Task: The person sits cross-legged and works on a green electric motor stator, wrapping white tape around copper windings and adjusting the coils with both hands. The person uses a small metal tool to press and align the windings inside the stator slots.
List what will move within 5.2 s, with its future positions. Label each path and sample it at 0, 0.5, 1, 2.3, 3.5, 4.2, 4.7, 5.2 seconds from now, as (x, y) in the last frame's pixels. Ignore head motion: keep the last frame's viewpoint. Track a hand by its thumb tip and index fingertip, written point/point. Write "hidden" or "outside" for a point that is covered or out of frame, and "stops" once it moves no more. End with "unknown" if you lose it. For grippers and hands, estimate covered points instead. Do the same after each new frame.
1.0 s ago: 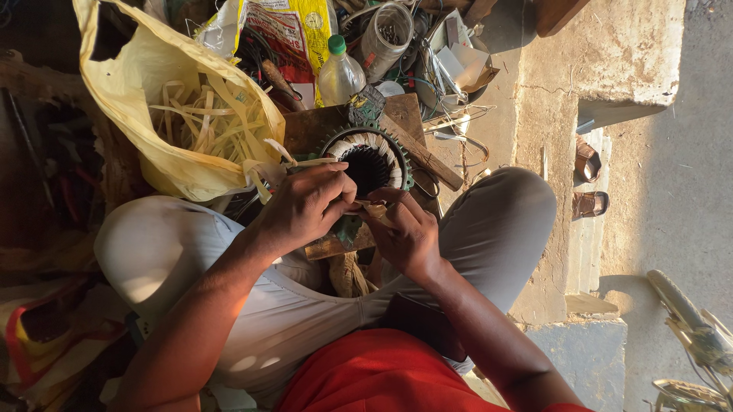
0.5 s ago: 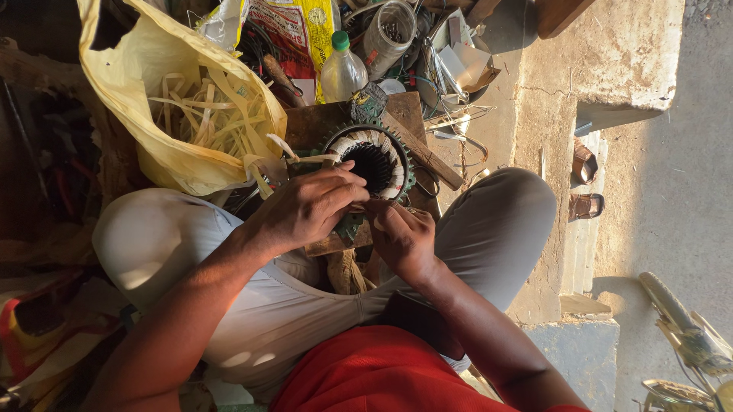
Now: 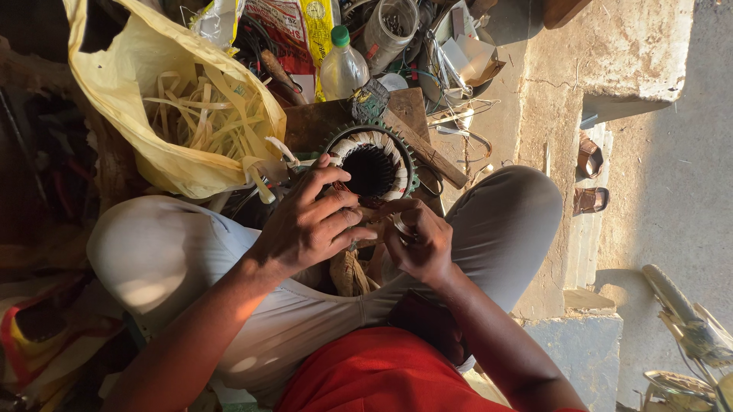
white binding tape strip: (395, 222) (390, 206) (396, 193) (385, 236) (376, 208) (376, 260) (524, 248) (517, 287)
left hand: (369, 234)/(358, 216) (357, 215)/(360, 207) (354, 215)/(361, 195) (368, 222)/(361, 205) (366, 229)/(361, 219) (369, 238)/(378, 226) (383, 256)/(378, 252) (390, 268)/(385, 262)
right hand: (386, 219)/(402, 223) (380, 207)/(386, 196) (396, 199)/(402, 197) (367, 300)/(393, 297) (395, 216)/(381, 206) (376, 298)/(384, 302) unknown

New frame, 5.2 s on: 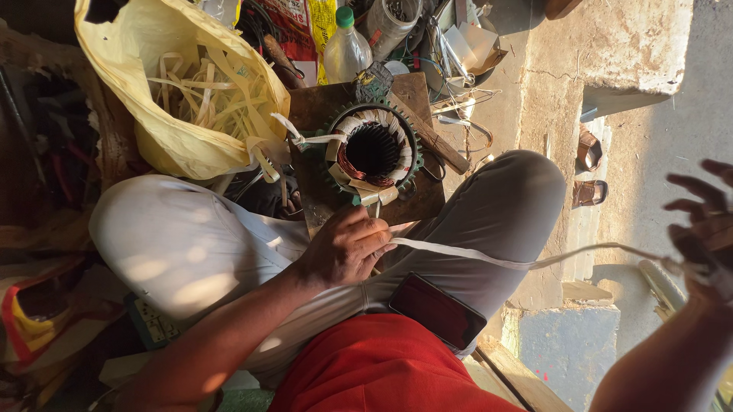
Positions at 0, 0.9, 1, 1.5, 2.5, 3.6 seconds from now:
white binding tape strip: (521, 264) (411, 233) (408, 232) (434, 238) (424, 254) (416, 242)
thin metal needle tool: (399, 228) (397, 223) (409, 221) (429, 195) (472, 135) (427, 138)
left hand: (394, 249)/(389, 243) (397, 240)/(402, 223) (398, 240)/(406, 217) (402, 247)/(388, 245) (395, 277)/(384, 281) (410, 273)/(398, 262)
right hand: (678, 248)/(712, 181) (427, 239)/(424, 216) (417, 235)/(413, 220) (438, 187)/(432, 185) (387, 153)/(387, 152) (409, 177)/(382, 156)

